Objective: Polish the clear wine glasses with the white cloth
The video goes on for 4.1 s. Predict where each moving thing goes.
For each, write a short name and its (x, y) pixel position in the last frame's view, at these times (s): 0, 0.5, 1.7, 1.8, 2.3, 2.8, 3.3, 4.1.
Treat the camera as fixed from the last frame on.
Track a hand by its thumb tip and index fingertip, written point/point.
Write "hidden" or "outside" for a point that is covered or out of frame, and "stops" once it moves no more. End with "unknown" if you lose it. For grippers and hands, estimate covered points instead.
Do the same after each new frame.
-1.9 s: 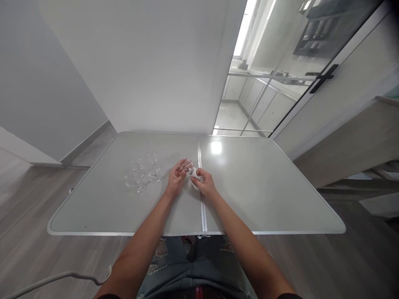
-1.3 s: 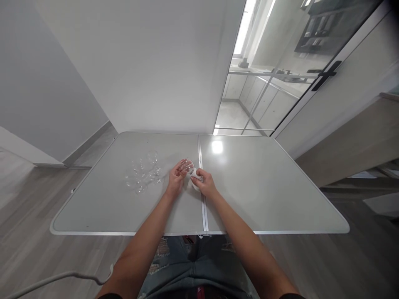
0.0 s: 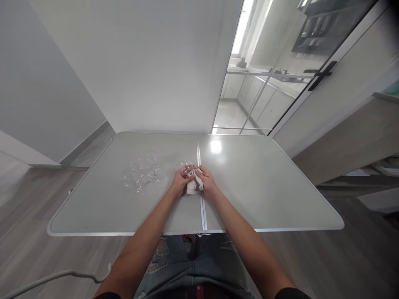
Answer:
white cloth: (195, 184) (195, 172) (196, 171) (194, 175) (194, 175) (197, 172) (196, 175) (193, 174)
clear wine glass: (188, 171) (182, 169) (183, 174) (181, 173) (180, 173) (183, 174) (182, 172) (179, 171)
left hand: (194, 176)/(193, 166) (188, 169)/(181, 162) (192, 171)/(191, 169) stops
right hand: (195, 170)/(197, 174) (203, 166)/(203, 166) (200, 170)/(198, 171) (198, 171)/(198, 172) (197, 172)/(197, 172) (200, 170)/(199, 170) (199, 171)/(199, 171) (192, 175)/(191, 168)

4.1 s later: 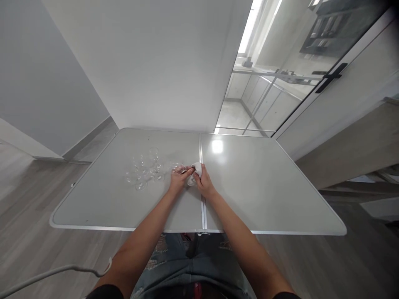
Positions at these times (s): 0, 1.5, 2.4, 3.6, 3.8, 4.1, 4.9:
white cloth: (196, 173) (199, 180) (205, 191) (231, 176) (227, 183) (212, 173) (199, 168)
clear wine glass: (181, 169) (182, 170) (193, 166) (228, 157) stops
clear wine glass: (156, 171) (156, 171) (156, 171) (156, 171) (156, 171) (173, 163) (181, 166)
left hand: (194, 169)/(192, 169) (195, 169)/(193, 170) (197, 172)/(199, 170) (165, 182)/(152, 178) (165, 174)/(157, 172) (181, 167)/(177, 166) (187, 164)/(185, 166)
right hand: (194, 173)/(193, 166) (200, 166)/(195, 174) (196, 178)/(195, 173) (230, 164)/(238, 163) (231, 175)/(231, 175) (214, 161)/(214, 162) (205, 161)/(200, 156)

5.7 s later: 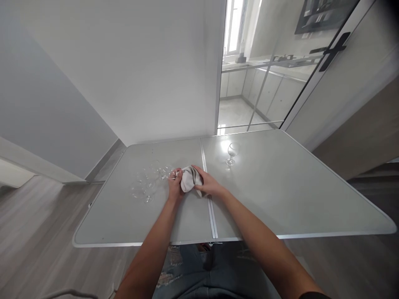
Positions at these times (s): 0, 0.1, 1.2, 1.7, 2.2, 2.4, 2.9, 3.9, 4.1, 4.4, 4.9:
white cloth: (190, 179) (193, 181) (200, 174) (200, 176) (200, 178) (202, 178) (206, 180) (203, 181) (204, 174) (205, 180) (204, 177)
clear wine glass: (178, 175) (176, 175) (195, 177) (198, 177) stops
left hand: (182, 171)/(181, 171) (179, 170)/(179, 171) (200, 183)/(193, 172) (203, 183)/(196, 172) stops
right hand: (195, 187)/(193, 167) (202, 179)/(196, 171) (202, 177)/(200, 172) unknown

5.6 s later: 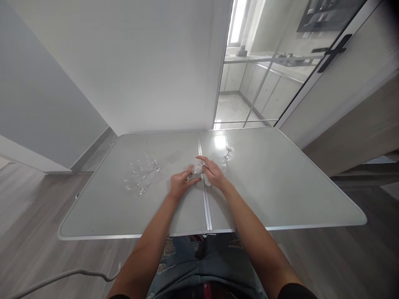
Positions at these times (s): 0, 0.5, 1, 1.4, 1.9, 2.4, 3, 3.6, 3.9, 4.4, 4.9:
white cloth: (202, 172) (205, 170) (212, 160) (196, 166) (194, 165) (198, 175) (198, 166) (194, 169) (190, 164) (195, 162) (192, 165)
clear wine glass: (195, 171) (197, 169) (193, 168) (193, 169) (192, 168) (195, 185) (195, 167) (194, 182) (193, 177) (197, 176) (192, 167)
left hand: (199, 179)/(193, 167) (200, 178)/(195, 164) (195, 173)/(192, 168) (194, 174)/(196, 176) (193, 172)/(190, 173) (201, 180)/(201, 185) (197, 173)/(193, 177) (198, 182)/(198, 185) (196, 177)/(192, 179) (201, 176)/(198, 186) (191, 170)/(194, 178)
right hand: (204, 166)/(196, 158) (206, 162)/(202, 159) (221, 154)/(219, 146) (213, 156)/(198, 152) (205, 166)/(194, 155) (214, 157)/(203, 168) (210, 158)/(201, 155) (209, 172)/(202, 178) (192, 183)/(189, 180) (199, 165)/(196, 170) (204, 161)/(193, 155)

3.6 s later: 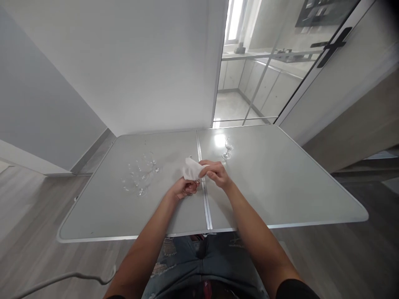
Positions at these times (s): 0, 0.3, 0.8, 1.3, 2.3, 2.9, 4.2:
white cloth: (193, 169) (189, 164) (194, 162) (191, 165) (193, 173) (193, 170) (193, 181)
clear wine glass: (193, 182) (192, 177) (196, 176) (191, 167) (189, 165) (183, 168) (183, 166)
left hand: (197, 182)/(197, 185) (195, 177)/(191, 179) (200, 176)/(198, 186) (190, 170)/(193, 178) (189, 170)/(190, 171) (186, 169)/(182, 161) (181, 168)/(181, 160)
right hand: (207, 172)/(201, 178) (191, 183)/(188, 180) (198, 164)/(195, 170) (203, 161)/(192, 155) (190, 171)/(188, 168) (192, 176)/(194, 171) (192, 169)/(192, 170)

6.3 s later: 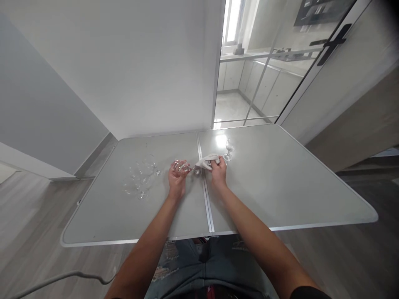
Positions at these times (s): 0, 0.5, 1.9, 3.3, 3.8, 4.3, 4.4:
white cloth: (208, 162) (197, 167) (191, 176) (191, 178) (191, 178) (188, 173) (188, 170)
clear wine glass: (184, 168) hidden (178, 173) (177, 173) stops
right hand: (208, 159)/(209, 159) (200, 165)/(202, 162) (193, 180)/(186, 166) (193, 181)/(185, 167) (193, 179)/(186, 166) (188, 173)/(186, 161) (188, 174)/(186, 161)

